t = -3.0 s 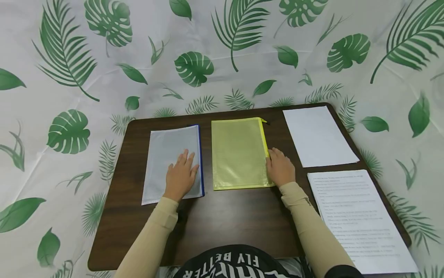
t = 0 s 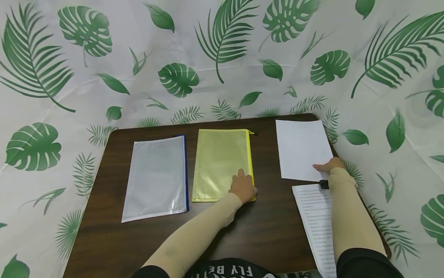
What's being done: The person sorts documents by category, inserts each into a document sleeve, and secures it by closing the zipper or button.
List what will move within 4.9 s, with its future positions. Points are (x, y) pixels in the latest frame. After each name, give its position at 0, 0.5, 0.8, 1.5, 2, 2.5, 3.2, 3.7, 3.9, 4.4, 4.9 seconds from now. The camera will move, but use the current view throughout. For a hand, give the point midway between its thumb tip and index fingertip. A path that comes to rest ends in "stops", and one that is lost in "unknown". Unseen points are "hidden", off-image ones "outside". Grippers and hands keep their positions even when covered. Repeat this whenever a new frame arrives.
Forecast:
stack of blank white paper: (305, 150) (300, 150) (298, 144) (273, 155) (268, 159) (268, 160) (268, 161) (269, 158) (272, 157) (281, 152) (272, 156)
left hand: (255, 186) (252, 185) (250, 185) (249, 185) (247, 184) stops
right hand: (328, 165) (327, 161) (323, 159) (298, 174) (290, 176) (289, 177) (287, 172) (291, 168) (295, 167) (305, 166) (297, 168)

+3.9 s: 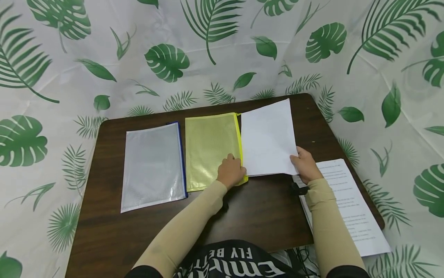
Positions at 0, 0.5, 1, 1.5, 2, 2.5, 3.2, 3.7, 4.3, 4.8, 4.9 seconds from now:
stack of blank white paper: (268, 141) (277, 135) (268, 140) (263, 141) (260, 141) (260, 143) (259, 140) stops
left hand: (243, 170) (242, 169) (241, 169) (241, 170) (241, 170) (241, 166) (242, 168) (244, 168) (245, 160) (241, 158) (241, 156)
right hand: (292, 150) (301, 148) (293, 150) (288, 152) (283, 149) (285, 143) stops

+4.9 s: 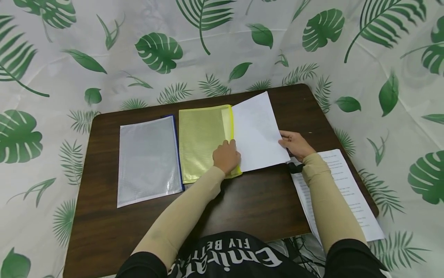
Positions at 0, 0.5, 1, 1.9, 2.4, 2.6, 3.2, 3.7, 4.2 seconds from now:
stack of blank white paper: (253, 133) (253, 135) (253, 137) (251, 141) (250, 141) (249, 141) (246, 141) stops
left hand: (237, 149) (234, 141) (232, 139) (230, 142) (231, 142) (231, 141) (229, 139) (228, 137) (227, 136)
right hand: (280, 136) (280, 139) (278, 141) (276, 137) (276, 136) (275, 137) (273, 138) stops

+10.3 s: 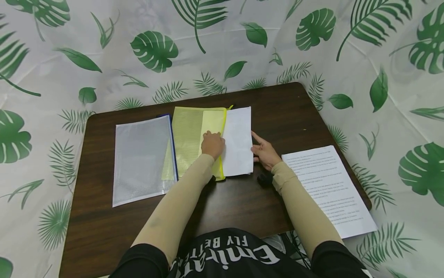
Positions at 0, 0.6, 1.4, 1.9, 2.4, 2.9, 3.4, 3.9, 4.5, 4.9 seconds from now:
right hand: (253, 139) (250, 140) (249, 140) (249, 140) (249, 140) (248, 141) (247, 141) (242, 141) stops

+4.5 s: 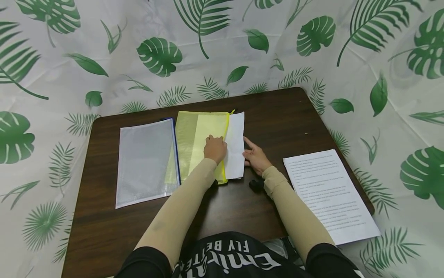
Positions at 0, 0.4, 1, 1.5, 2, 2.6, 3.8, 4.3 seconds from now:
right hand: (245, 145) (244, 145) (244, 145) (241, 145) (241, 145) (240, 145) (237, 146) (235, 146)

